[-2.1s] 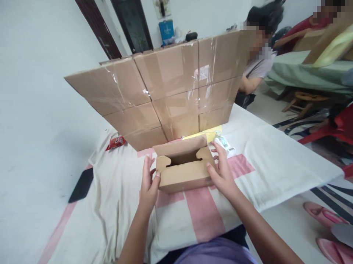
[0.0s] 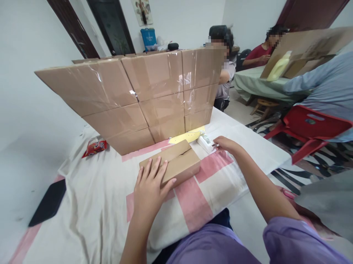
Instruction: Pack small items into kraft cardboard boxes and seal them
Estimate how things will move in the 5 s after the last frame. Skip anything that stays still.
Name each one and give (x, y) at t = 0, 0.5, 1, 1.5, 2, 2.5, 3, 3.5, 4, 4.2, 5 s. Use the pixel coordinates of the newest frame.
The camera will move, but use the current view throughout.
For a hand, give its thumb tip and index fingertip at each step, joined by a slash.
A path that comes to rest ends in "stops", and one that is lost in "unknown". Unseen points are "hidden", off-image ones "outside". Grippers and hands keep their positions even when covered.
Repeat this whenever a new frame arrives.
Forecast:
piece of clear tape: hidden hidden hidden hidden hidden hidden hidden hidden hidden (214, 149) (195, 159)
right hand: (209, 143)/(214, 143) (214, 145)/(216, 147) (215, 147)/(219, 151) (217, 145)/(220, 152) (218, 145)/(217, 152) (212, 146)/(214, 152) (214, 147)/(215, 152) (214, 147)/(215, 152) (216, 150)/(215, 152) (216, 151)/(215, 152) (195, 161)/(195, 164)

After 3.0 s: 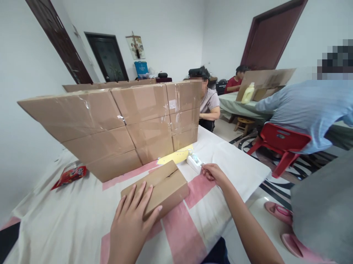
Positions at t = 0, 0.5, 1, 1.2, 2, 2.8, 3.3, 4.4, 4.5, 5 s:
kraft cardboard box: (159, 191) (159, 191) (159, 193) (159, 191) (160, 193) (152, 185) (155, 195) stops
piece of clear tape: hidden hidden hidden (201, 168) (180, 180) (158, 201) (145, 197) (143, 191) stops
left hand: (156, 205)/(151, 186) (156, 204)/(151, 186) (156, 204)/(151, 185) (157, 202)/(151, 185) (157, 204)/(152, 185) (152, 202)/(156, 200) (137, 194)/(138, 196) (140, 190)/(138, 195) (140, 190)/(138, 195) (140, 195)/(141, 193)
right hand: (201, 166)/(203, 171) (202, 165)/(203, 170) (204, 168)/(203, 171) (203, 169)/(203, 170) (180, 184)/(180, 187) (159, 204)/(148, 204) (162, 176)/(155, 173) stops

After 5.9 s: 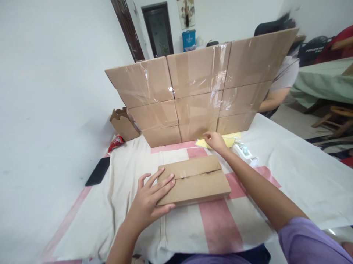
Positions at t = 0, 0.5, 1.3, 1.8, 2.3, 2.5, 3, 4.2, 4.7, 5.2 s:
kraft cardboard box: (193, 180) (193, 179) (193, 179) (193, 179) (191, 175) (191, 175) (193, 172) (195, 174) (187, 182) (178, 190)
small blue-edged white label: hidden hidden hidden hidden (198, 143) (198, 142) (197, 144) (208, 161) (208, 161) (218, 164)
left hand: (172, 203)/(175, 181) (172, 201)/(174, 180) (174, 202)/(174, 180) (175, 202)/(175, 180) (176, 201)/(174, 178) (176, 202)/(174, 178) (177, 198)/(177, 178) (176, 194)/(177, 172) unknown
right hand: (207, 138)/(203, 135) (201, 141)/(198, 140) (200, 142)/(199, 142) (199, 143)/(199, 144) (202, 142)/(200, 140) (202, 143)/(199, 141) (198, 142)/(196, 144) (213, 150)/(207, 150) (215, 159)/(209, 158) (218, 160)/(220, 164)

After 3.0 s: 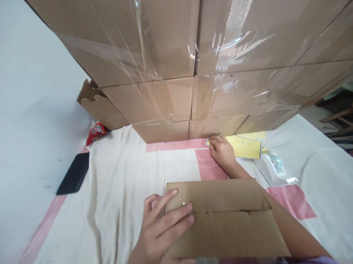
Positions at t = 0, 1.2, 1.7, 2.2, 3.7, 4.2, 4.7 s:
kraft cardboard box: (221, 219) (216, 211) (200, 215) (187, 219) hidden (195, 218) (194, 220)
small blue-edged white label: (208, 143) (223, 171) (223, 171) (248, 190) (245, 198) (244, 199) (244, 201)
left hand: (194, 263)/(191, 219) (191, 247)/(191, 210) unknown
right hand: (212, 143)/(207, 144) (233, 158)/(223, 156) (236, 173)/(227, 168) (250, 186)/(253, 192) (247, 194)/(234, 175) (248, 199)/(233, 175) (246, 198)/(235, 179)

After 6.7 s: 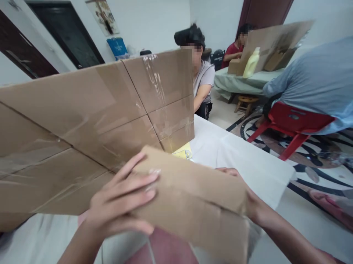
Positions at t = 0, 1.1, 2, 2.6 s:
kraft cardboard box: (193, 205) (207, 123) hidden hidden
left hand: (164, 216)/(172, 179) (117, 224)/(129, 211) outside outside
right hand: (228, 206)/(220, 181) (212, 126)/(215, 122) outside outside/(9, 184)

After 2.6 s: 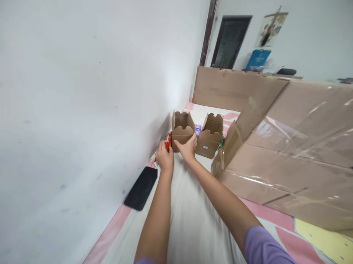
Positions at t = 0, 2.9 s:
kraft cardboard box: (183, 132) (251, 236)
red snack bag: (167, 144) (243, 214)
left hand: (169, 148)/(163, 140) (213, 182)/(218, 187)
right hand: (176, 141)/(195, 132) (166, 132)/(166, 131)

